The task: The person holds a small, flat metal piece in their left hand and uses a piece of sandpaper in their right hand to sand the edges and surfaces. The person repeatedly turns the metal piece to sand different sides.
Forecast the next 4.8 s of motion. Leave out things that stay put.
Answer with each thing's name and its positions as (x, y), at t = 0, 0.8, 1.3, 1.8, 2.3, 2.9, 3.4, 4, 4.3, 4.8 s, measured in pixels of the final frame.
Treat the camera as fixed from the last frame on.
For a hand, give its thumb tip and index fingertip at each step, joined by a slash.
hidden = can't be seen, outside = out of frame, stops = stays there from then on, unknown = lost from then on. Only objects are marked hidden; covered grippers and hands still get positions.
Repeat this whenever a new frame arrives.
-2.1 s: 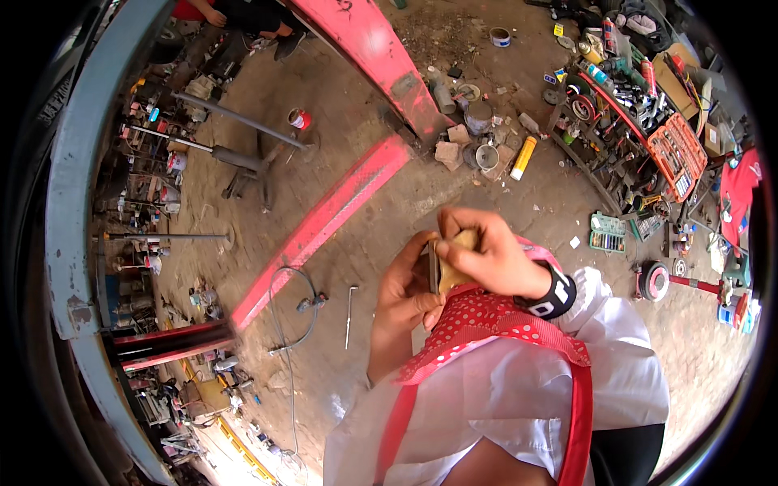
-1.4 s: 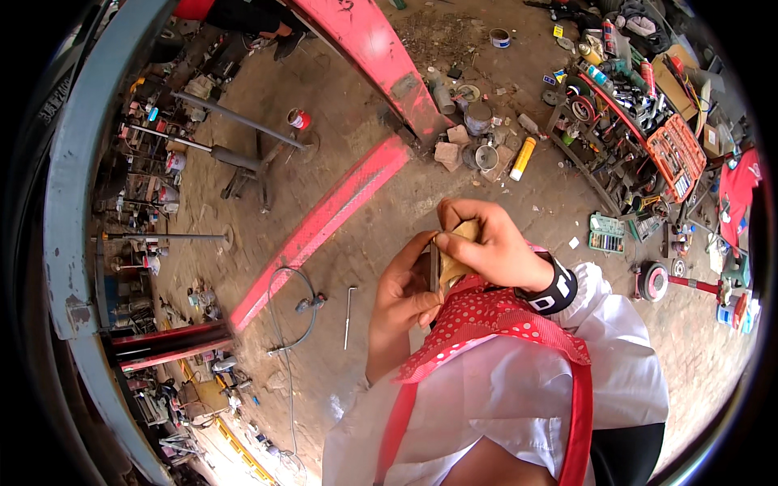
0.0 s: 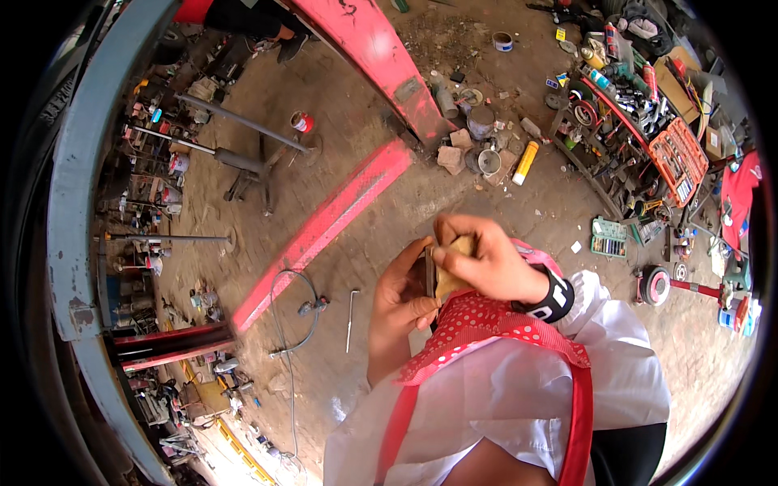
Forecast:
small flat metal piece: (429, 272) (419, 229) (381, 220) (379, 227) (392, 233) (406, 241) (405, 239) (421, 233) (425, 227) (418, 232)
folded tan sandpaper: (453, 267) (405, 339) (364, 393) (340, 380) (442, 265) (444, 265) (437, 268) (480, 234) (470, 275) (455, 271)
left hand: (436, 301)/(418, 231) (418, 255)/(404, 210) (397, 249)/(358, 193) (404, 267)/(351, 196) (422, 269)/(363, 203) (419, 274)/(383, 211) (368, 206)/(405, 221) (388, 178)/(420, 213) (391, 175)/(424, 209) (379, 180)/(412, 210)
right hand: (437, 257)/(449, 260) (428, 214)/(430, 202) (360, 371)/(351, 365) (344, 363)/(336, 359) (419, 240)/(420, 250) (421, 251)/(433, 253) (418, 258)/(430, 253) (458, 212)/(469, 240) (448, 241)/(455, 251) (437, 242)/(462, 246)

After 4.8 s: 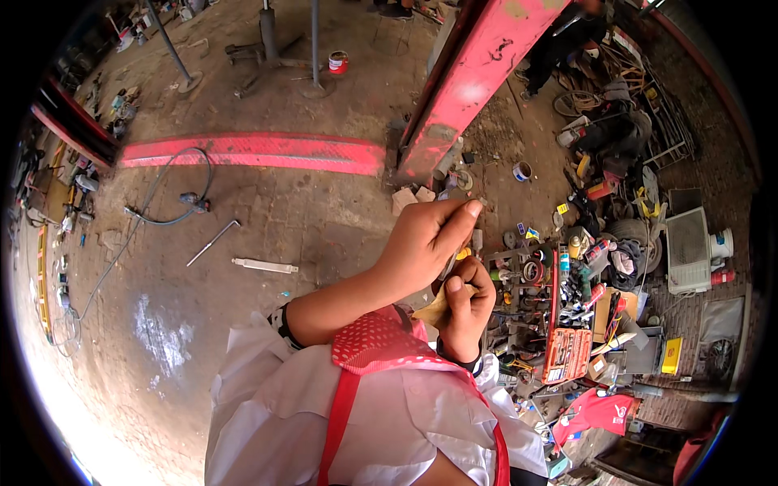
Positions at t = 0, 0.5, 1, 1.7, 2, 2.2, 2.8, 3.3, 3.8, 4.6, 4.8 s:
small flat metal piece: (452, 261) (446, 266) (443, 267) (441, 271) (441, 268) (440, 268) (433, 261) (443, 265) (425, 253) (395, 247) (388, 245)
folded tan sandpaper: (438, 306) (435, 308) (426, 309) (426, 316) (424, 319) (422, 320) (421, 322) (426, 316) (411, 306) (393, 301) (387, 298)
left hand: (472, 205)/(457, 241) (472, 208)/(454, 241) (462, 212)/(447, 251) (467, 216)/(449, 257) (464, 218)/(445, 258) (462, 217)/(445, 257) (450, 205)/(438, 250) (457, 215)/(443, 259) (435, 214)/(425, 253) (401, 203)/(399, 244) (395, 200)/(394, 240)
right hand: (447, 277)/(455, 294) (448, 276)/(456, 294) (433, 280)/(434, 294) (438, 282)/(439, 299) (437, 283)/(436, 298) (435, 286)/(433, 298) (427, 293)/(428, 305) (433, 289)/(436, 303) (415, 277)/(420, 290) (394, 276)/(401, 286) (389, 273)/(394, 284)

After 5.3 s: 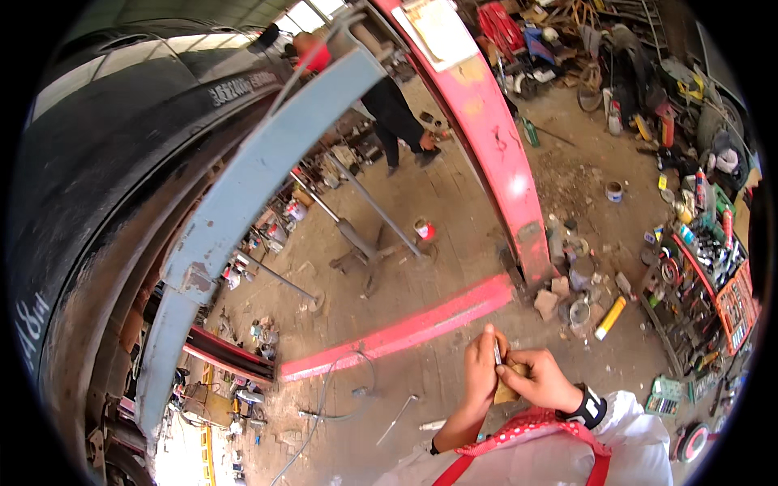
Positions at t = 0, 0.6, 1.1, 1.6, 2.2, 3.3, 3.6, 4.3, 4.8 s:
small flat metal piece: (497, 352) (495, 352) (496, 351) (494, 353) (490, 359) (487, 357) (501, 364) (510, 370) (501, 371)
folded tan sandpaper: (508, 385) (509, 389) (510, 387) (509, 388) (517, 393) (522, 394) (523, 375) (522, 372) (512, 380)
left hand: (485, 325)/(500, 351) (481, 322)/(499, 350) (482, 321)/(500, 348) (480, 323)/(498, 350) (473, 322)/(491, 350) (475, 352)/(499, 354) (491, 358)/(505, 350) (500, 365)/(510, 349) (492, 363)/(504, 350)
right hand: (502, 371)/(512, 374) (502, 373)/(513, 377) (503, 370)/(514, 374) (503, 372)/(514, 378) (508, 381)/(515, 385) (516, 377)/(520, 380) (520, 356)/(525, 359) (519, 352)/(530, 355) (508, 365)/(522, 365)

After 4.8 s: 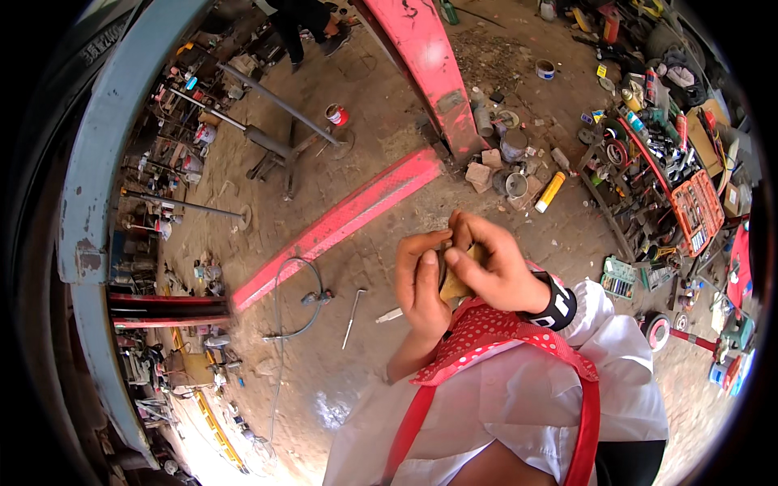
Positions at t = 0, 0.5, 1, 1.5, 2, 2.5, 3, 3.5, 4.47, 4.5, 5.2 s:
small flat metal piece: (441, 267) (437, 274) (440, 272) (443, 274) (442, 278) (446, 281) (447, 282) (448, 280) stops
left hand: (428, 257)/(441, 239) (420, 263)/(434, 246) (424, 264)/(439, 247) (427, 264)/(442, 249) (425, 271)/(439, 256) (426, 273)/(444, 259) (430, 275)/(446, 260) (432, 272)/(446, 255) (429, 264)/(444, 249) stops
right hand: (450, 258)/(468, 257) (444, 266)/(463, 261) (447, 263)/(467, 265) (449, 266)/(469, 263) (450, 270)/(469, 265) (455, 272)/(473, 269) (458, 270)/(478, 271) (457, 269)/(477, 265) stops

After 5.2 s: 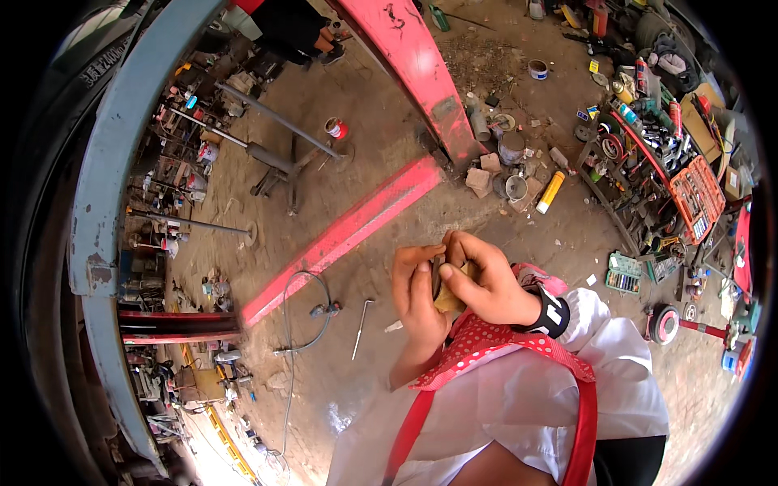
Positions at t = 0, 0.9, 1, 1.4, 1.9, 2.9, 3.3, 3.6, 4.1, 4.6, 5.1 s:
small flat metal piece: (435, 278) (428, 264) (428, 264) (428, 263) (408, 261) (450, 269) (450, 279) (445, 268) (436, 270) (440, 272) (442, 267)
folded tan sandpaper: (452, 290) (482, 240) (481, 245) (465, 270) (451, 288) (485, 296) (476, 295) (469, 294) (483, 288) (457, 295) (458, 288)
left hand: (420, 267)/(435, 251) (408, 248)/(435, 237) (404, 247)/(435, 235) (386, 252)/(432, 235) (364, 260)/(412, 232) (392, 244)/(467, 243) (406, 245)/(467, 244) (451, 277)/(453, 254) (422, 273)/(442, 253) (422, 279)/(435, 249) (425, 280)/(433, 248)
right hand: (445, 267)/(463, 265) (479, 209)/(483, 226) (476, 215)/(480, 231) (458, 244)/(459, 256) (467, 285)/(463, 281) (481, 276)/(483, 273) (467, 285)/(471, 278) (470, 272)/(476, 270) (475, 257)/(471, 259) (450, 272)/(455, 264) (448, 265)/(456, 261)

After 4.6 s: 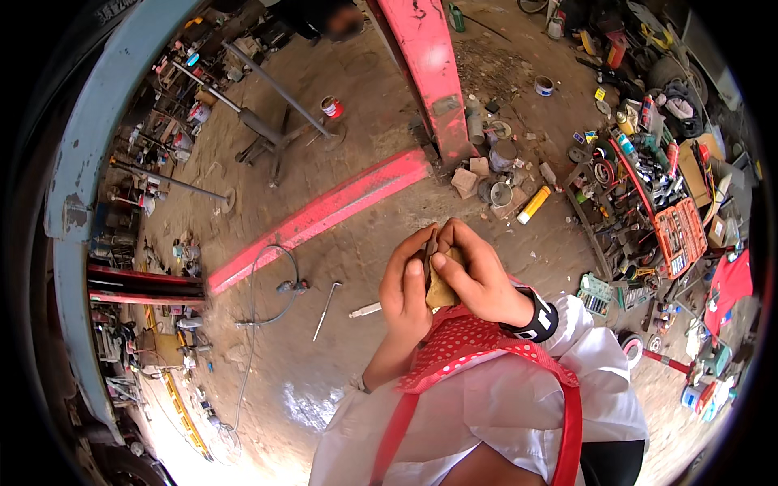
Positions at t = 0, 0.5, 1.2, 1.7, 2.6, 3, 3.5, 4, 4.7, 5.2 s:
small flat metal piece: (429, 256) (432, 252) (422, 257) (422, 256) (421, 261) (418, 263) (419, 266) (424, 273) (462, 258) (548, 216)
folded tan sandpaper: (442, 283) (444, 276) (438, 280) (437, 281) (438, 281) (434, 291) (433, 295) (444, 286) (481, 249) (563, 233)
left hand: (411, 261)/(427, 233) (413, 262)/(425, 232) (402, 266)/(414, 234) (404, 266)/(414, 235) (402, 269)/(417, 237) (400, 271)/(410, 239) (400, 274)/(412, 245) (407, 274)/(418, 239) (445, 256)/(458, 225) (541, 210)/(539, 187)
right hand: (439, 258)/(444, 251) (438, 251)/(446, 248) (430, 254)/(439, 249) (429, 253)/(439, 249) (430, 257)/(438, 255) (426, 263)/(438, 260) (426, 267)/(437, 265) (438, 258)/(445, 258) (480, 220)/(481, 224) (555, 209)/(543, 208)

